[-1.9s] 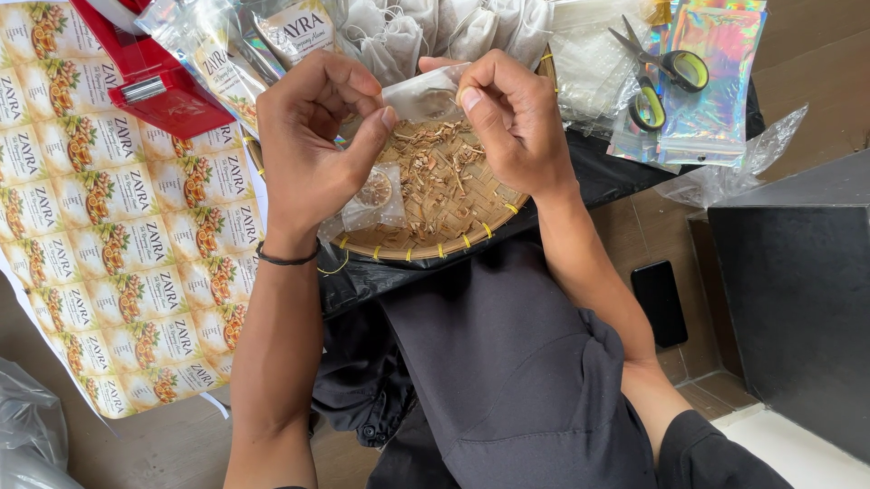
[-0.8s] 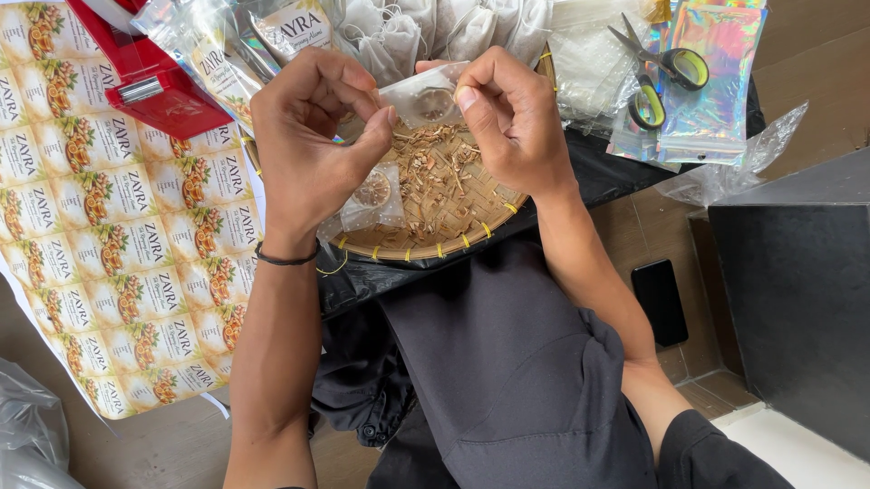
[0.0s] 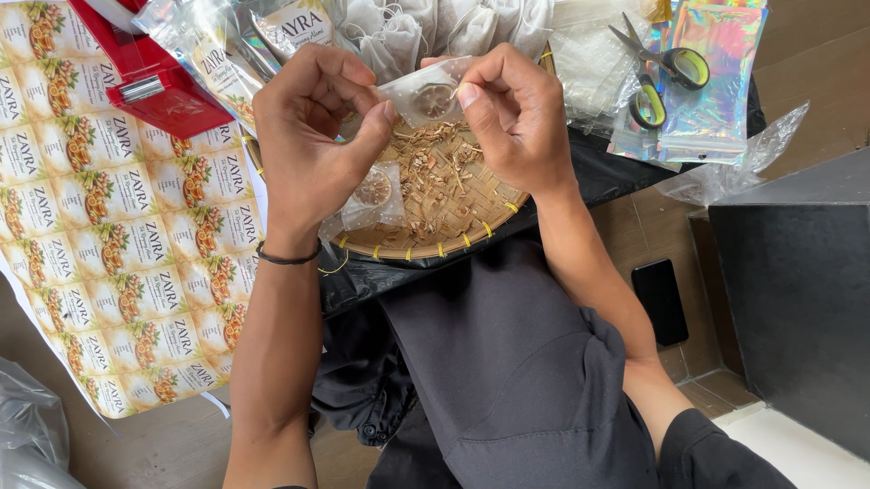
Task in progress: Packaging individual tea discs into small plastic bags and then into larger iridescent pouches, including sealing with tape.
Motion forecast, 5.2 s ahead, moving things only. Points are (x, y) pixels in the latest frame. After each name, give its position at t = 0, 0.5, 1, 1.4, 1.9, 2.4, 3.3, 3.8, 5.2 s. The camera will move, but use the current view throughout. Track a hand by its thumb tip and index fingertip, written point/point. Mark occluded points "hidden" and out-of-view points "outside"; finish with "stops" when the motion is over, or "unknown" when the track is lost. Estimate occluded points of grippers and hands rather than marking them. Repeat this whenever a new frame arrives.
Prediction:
left hand: (389, 110)/(369, 80) (388, 109)/(368, 78) (390, 108)/(368, 82) (393, 111)/(369, 81) (396, 110)/(375, 84) (396, 109)/(373, 80) (379, 99)/(350, 71) (380, 102)/(352, 74) (402, 119)/(379, 93)
right hand: (460, 101)/(472, 104) (466, 93)/(473, 99) (461, 101)/(472, 100) (463, 104)/(474, 101) (459, 101)/(475, 97) (460, 102)/(509, 75) (450, 114)/(477, 71) (450, 105)/(470, 72) (510, 79)/(477, 90)

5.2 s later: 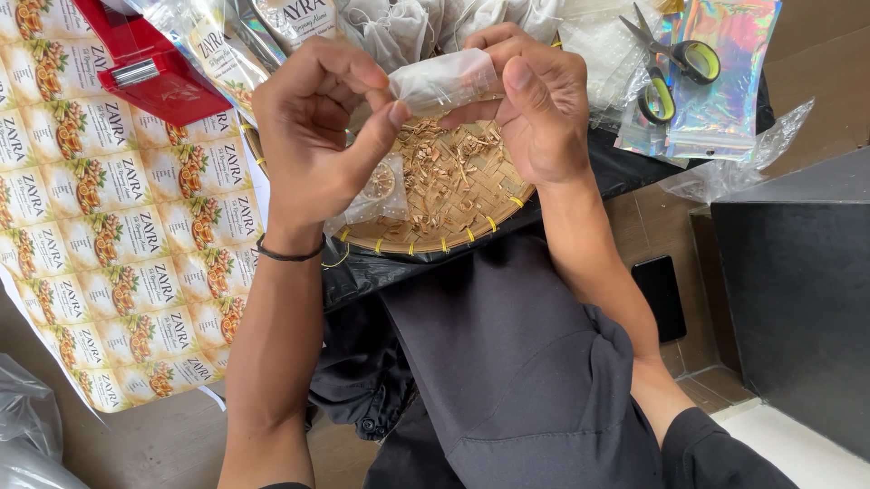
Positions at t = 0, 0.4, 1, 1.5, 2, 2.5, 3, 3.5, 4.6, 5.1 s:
small clear plastic bag with tea sachet and dried citrus slice: (443, 83) (444, 78) (445, 75) (441, 78) (457, 76) (454, 83) (443, 95) (441, 100) stops
left hand: (402, 111)/(379, 83) (406, 106)/(386, 85) (383, 75)/(378, 85) (382, 63)/(394, 101) (375, 63)/(393, 81) (436, 115)/(421, 71) (406, 93)/(410, 81) (400, 97)/(415, 72) (389, 122)/(417, 104) (401, 112)/(412, 113)
right hand: (514, 70)/(478, 81) (484, 75)/(483, 77) (485, 73)/(482, 72) (481, 83)/(480, 80) (506, 71)/(500, 71) (504, 72)/(498, 73) (494, 82)/(489, 86) (487, 84)/(482, 88) (481, 86)/(478, 85) (478, 94)/(484, 92)

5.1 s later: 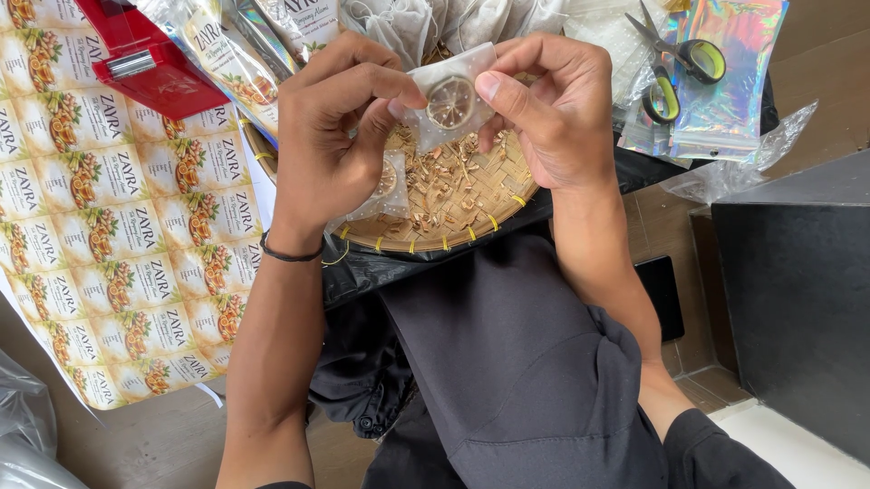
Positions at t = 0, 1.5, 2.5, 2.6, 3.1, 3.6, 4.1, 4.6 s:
small clear plastic bag with tea sachet and dried citrus slice: (450, 98) (455, 108) (447, 119) (448, 118) (451, 121) (447, 117) (441, 115) (432, 111)
left hand: (407, 106)/(418, 107) (414, 114)/(415, 124) (435, 124)/(398, 132) (435, 125)/(398, 132) (438, 134)/(408, 134) (430, 127)/(391, 129) (435, 129)/(416, 97) (425, 120)/(406, 99)
right hand: (486, 89)/(492, 87) (492, 98)/(510, 51) (486, 113)/(486, 96) (498, 113)/(501, 74) (465, 123)/(474, 61) (475, 119)/(476, 57) (475, 117)/(478, 57) (491, 93)/(492, 51)

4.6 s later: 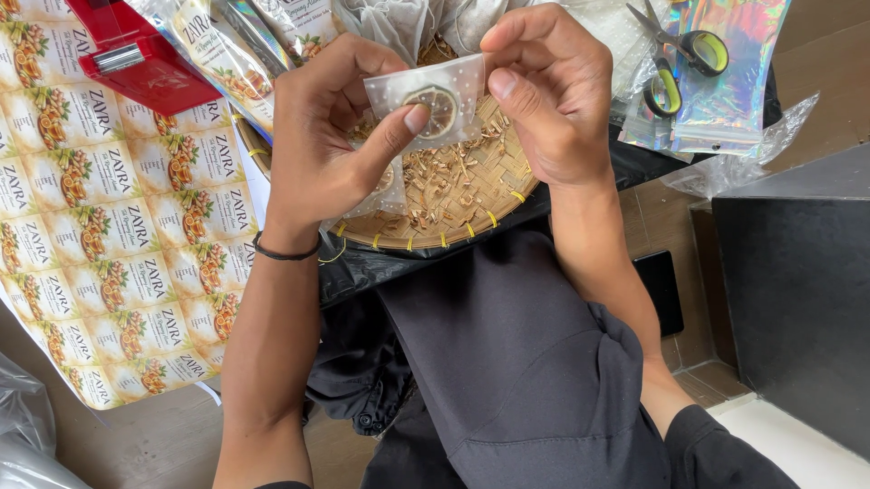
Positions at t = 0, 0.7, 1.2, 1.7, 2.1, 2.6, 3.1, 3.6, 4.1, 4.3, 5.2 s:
small clear plastic bag with tea sachet and dried citrus slice: (430, 105) (429, 105) (421, 100) (418, 94) (422, 100) (426, 101) (448, 92) (450, 94) (454, 93) (457, 97) (461, 97)
left hand: (423, 114)/(403, 93) (426, 115)/(405, 94) (421, 107)/(395, 83) (419, 98)/(392, 85) (420, 105)/(396, 87) (423, 109)/(396, 92) (419, 108)/(402, 94) (420, 106)/(406, 101) (410, 102)/(403, 103) (416, 105)/(408, 106) (402, 95)/(396, 91)
right hand: (491, 86)/(492, 42) (469, 109)/(480, 57) (465, 121)/(477, 59) (476, 108)/(474, 59) (470, 101)/(476, 89) (483, 101)/(476, 76) (482, 84)/(489, 76) (470, 97)/(476, 62) (476, 97)/(480, 52) (458, 114)/(470, 62) (466, 106)/(475, 63)

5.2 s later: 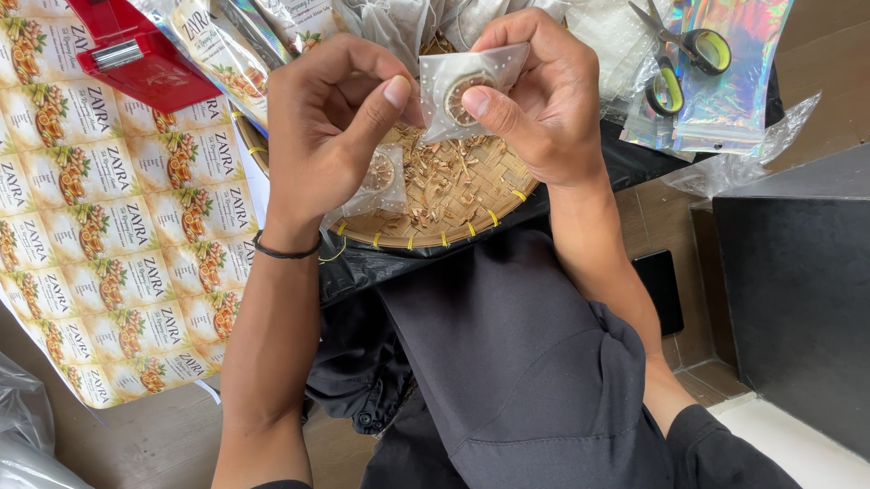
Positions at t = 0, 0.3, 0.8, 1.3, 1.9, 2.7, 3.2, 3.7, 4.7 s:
small clear plastic bag with tea sachet and dried citrus slice: (466, 94) (470, 91) (469, 92) (467, 94) (467, 94) (465, 92) (464, 94) (458, 96) (445, 94)
left hand: (406, 91)/(401, 87) (403, 98)/(395, 101) (413, 89)/(407, 88) (416, 91)/(411, 88) (412, 92)/(403, 91) (419, 89)/(414, 85) (423, 96)/(413, 90) (420, 101)/(411, 100) (417, 98)/(396, 101)

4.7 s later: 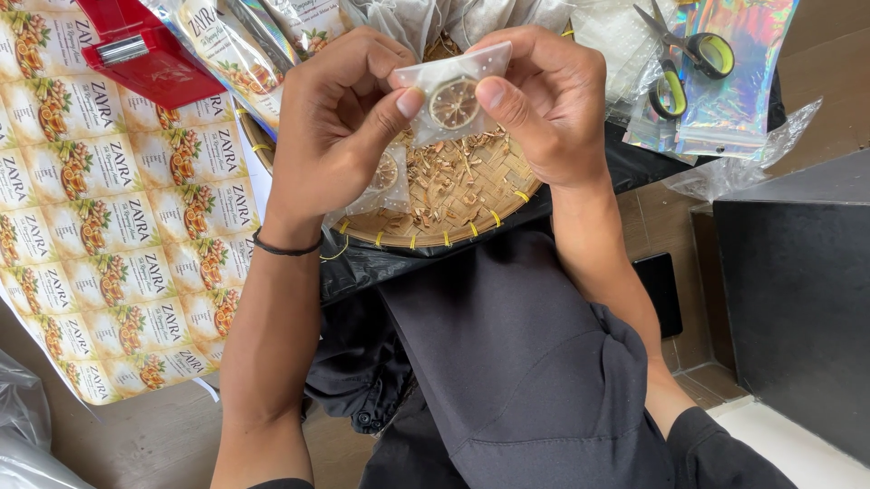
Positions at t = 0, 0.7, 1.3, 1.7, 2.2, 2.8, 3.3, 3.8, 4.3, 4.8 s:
small clear plastic bag with tea sachet and dried citrus slice: (453, 95) (449, 89) (436, 96) (433, 98) (435, 97) (445, 98) (451, 95) (457, 91) stops
left hand: (426, 99)/(405, 102) (413, 88)/(406, 92) (426, 92)/(412, 80) (422, 87)/(410, 80) (423, 91)/(407, 84) (423, 90)/(413, 88) (415, 80)/(401, 92) (386, 62)/(405, 112) (407, 107)/(407, 107) (408, 107)/(403, 113)
right hand: (480, 93)/(474, 64) (489, 82)/(488, 80) (485, 89)/(477, 83) (479, 93)/(478, 86) (493, 90)/(482, 81) (486, 84)/(485, 74) (491, 78)/(491, 65) (493, 71)/(498, 66) stops

